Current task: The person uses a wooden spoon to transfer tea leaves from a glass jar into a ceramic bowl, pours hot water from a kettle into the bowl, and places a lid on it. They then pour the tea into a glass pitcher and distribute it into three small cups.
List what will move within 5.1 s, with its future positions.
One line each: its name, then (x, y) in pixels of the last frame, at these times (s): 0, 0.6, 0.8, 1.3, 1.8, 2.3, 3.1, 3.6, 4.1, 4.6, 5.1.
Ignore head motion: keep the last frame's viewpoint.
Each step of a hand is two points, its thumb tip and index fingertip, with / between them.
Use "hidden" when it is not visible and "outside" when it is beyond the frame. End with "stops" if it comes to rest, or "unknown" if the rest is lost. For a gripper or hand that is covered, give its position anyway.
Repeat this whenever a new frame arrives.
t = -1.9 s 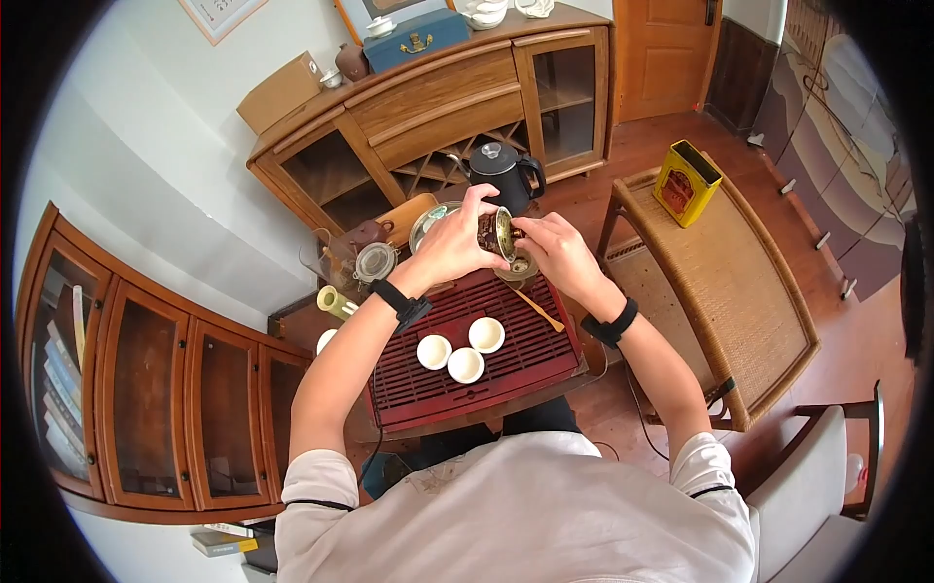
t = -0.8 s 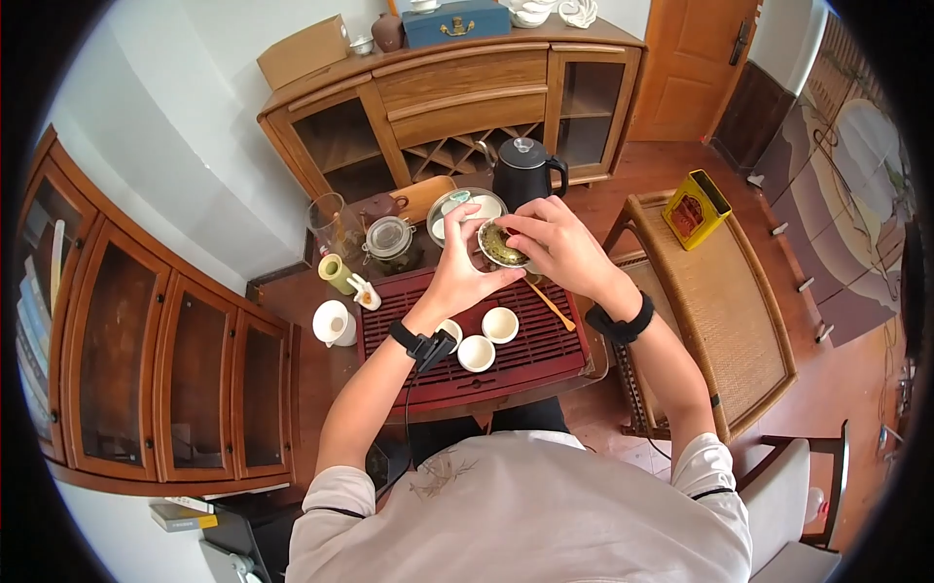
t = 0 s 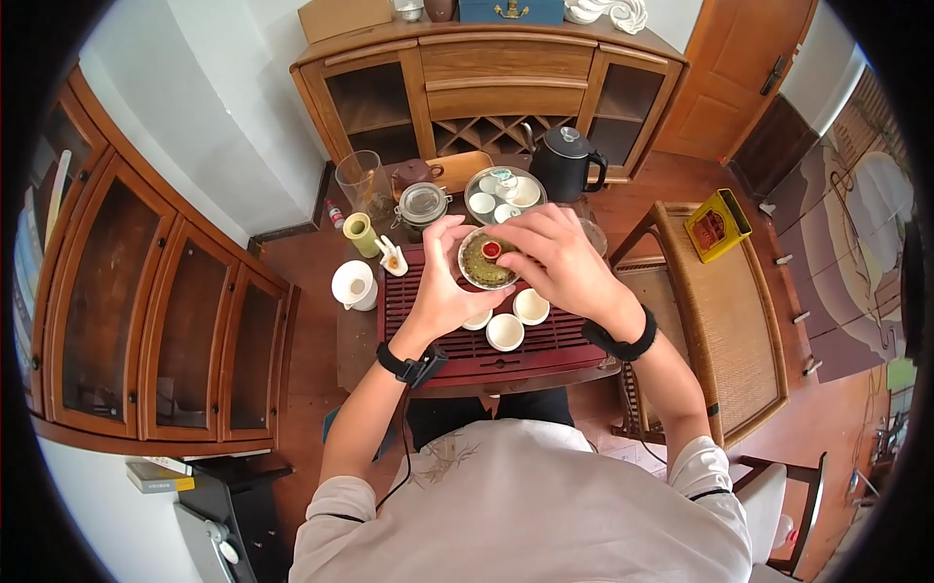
lidded ceramic tea bowl with red knob: (487, 259) (422, 307) (415, 323) (406, 325) stops
left hand: (509, 291)/(461, 215) (443, 327)/(391, 283) (435, 341)/(384, 302) (427, 342)/(375, 308) stops
right hand: (507, 262)/(495, 236) (581, 307)/(578, 299) (577, 316)/(576, 311) (571, 320)/(571, 320) (566, 323)/(567, 326) stops

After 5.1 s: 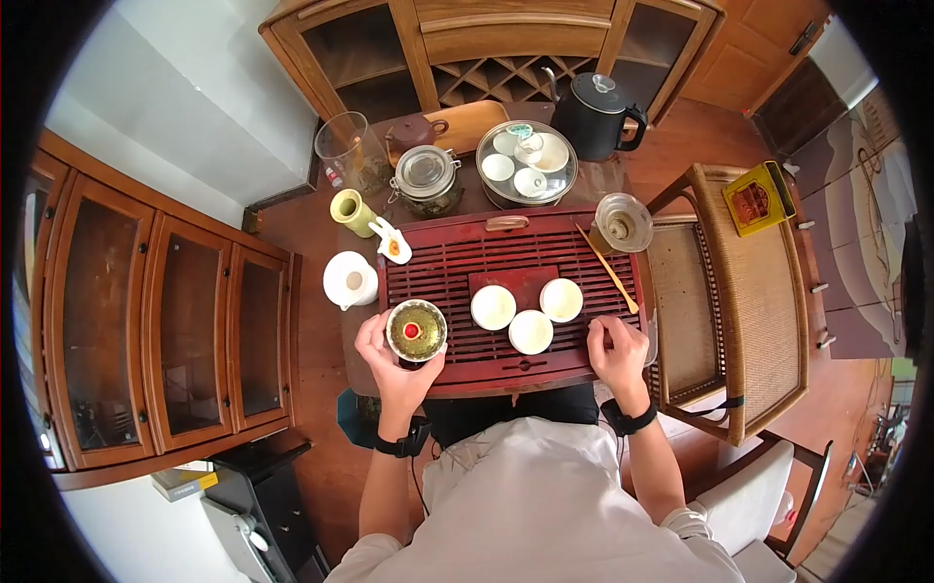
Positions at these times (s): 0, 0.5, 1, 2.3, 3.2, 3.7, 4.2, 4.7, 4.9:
small white teacup: (493, 308) (493, 308) (493, 308) (493, 308) (493, 308) (493, 308) (493, 308) (486, 304) (480, 294)
right hand: (596, 322)/(598, 324) (595, 323)/(596, 324) (595, 323)/(596, 325) (595, 323)/(595, 326) (595, 323)/(596, 325) (599, 324)/(599, 325) (503, 329)/(514, 285) (483, 323)/(481, 283) (478, 309)/(474, 272)

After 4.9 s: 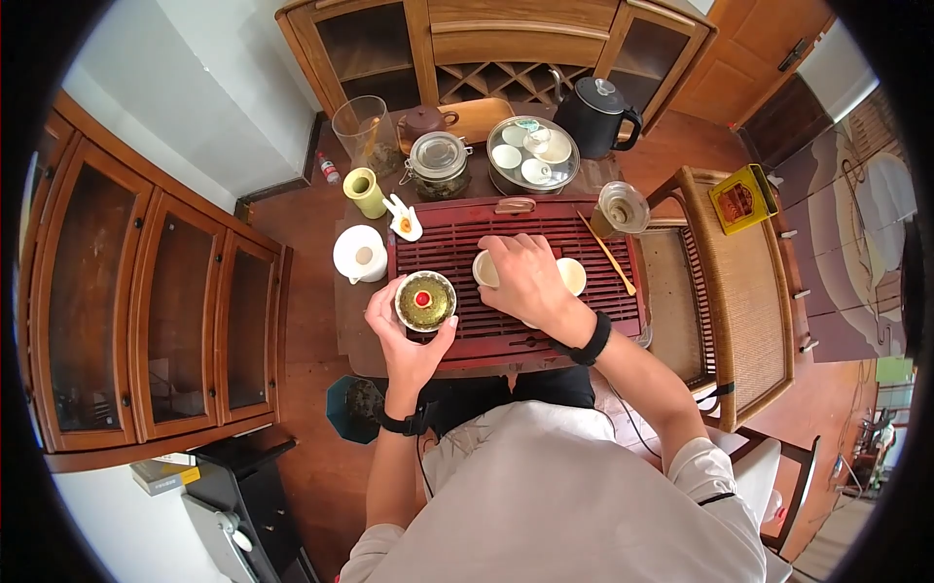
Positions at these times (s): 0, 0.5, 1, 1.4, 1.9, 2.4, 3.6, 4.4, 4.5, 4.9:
small white teacup: (569, 277) (569, 277) (565, 272) (563, 258) stops
left hand: (450, 319)/(391, 285) (449, 317)/(389, 285) (449, 319)/(390, 287) (449, 321)/(389, 287) (452, 322)/(390, 286) (441, 347)/(378, 335) (498, 339)/(487, 327) stops
right hand: (488, 284)/(487, 247) (532, 275)/(537, 227) (567, 297)/(570, 247) (563, 286)/(570, 234) (546, 336)/(565, 275) (544, 338)/(554, 282) (605, 239)/(630, 168) stops

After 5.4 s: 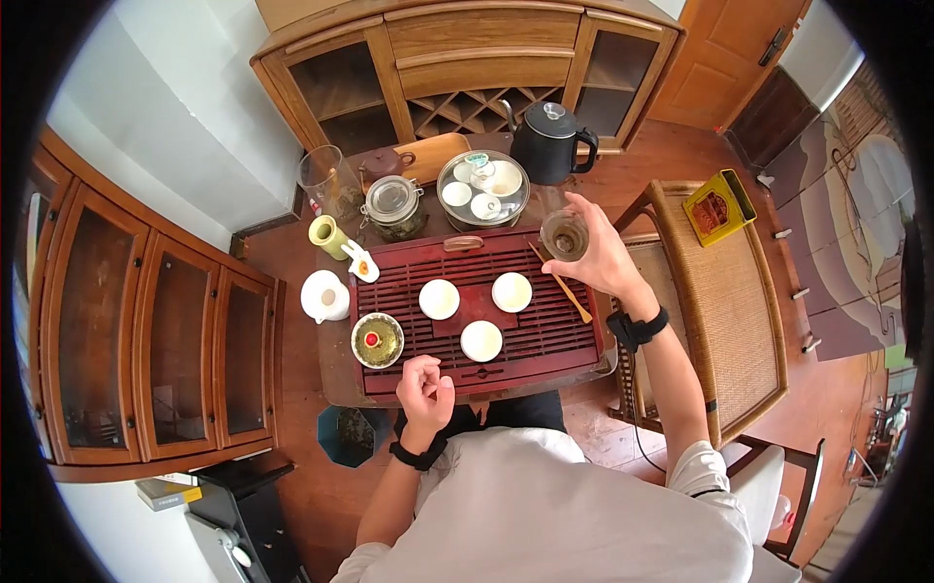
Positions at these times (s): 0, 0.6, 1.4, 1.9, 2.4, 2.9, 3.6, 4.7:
glass pitcher with tea strainer: (565, 238) (568, 238) (548, 236) (491, 241) (471, 253) (468, 260) (462, 267) (457, 268)
right hand: (547, 269)/(571, 193) (548, 267)/(587, 199) (533, 272)/(559, 191) (486, 283)/(485, 198) (469, 295)/(457, 214) (467, 302)/(448, 233) (464, 305)/(439, 239) (460, 303)/(434, 243)

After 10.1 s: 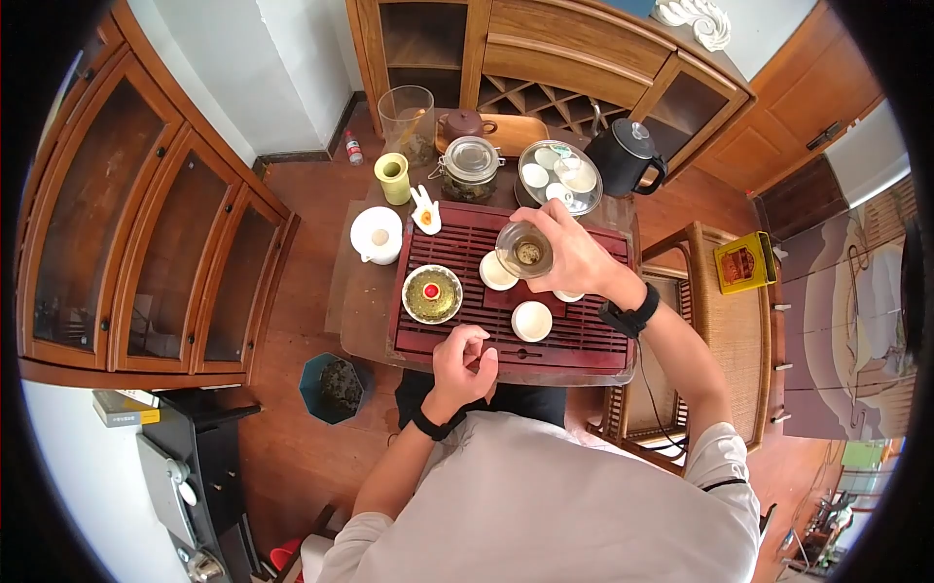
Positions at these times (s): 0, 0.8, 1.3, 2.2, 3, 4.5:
glass pitcher with tea strainer: (525, 249) (521, 250) (521, 250) (521, 251) (521, 250) (617, 268)

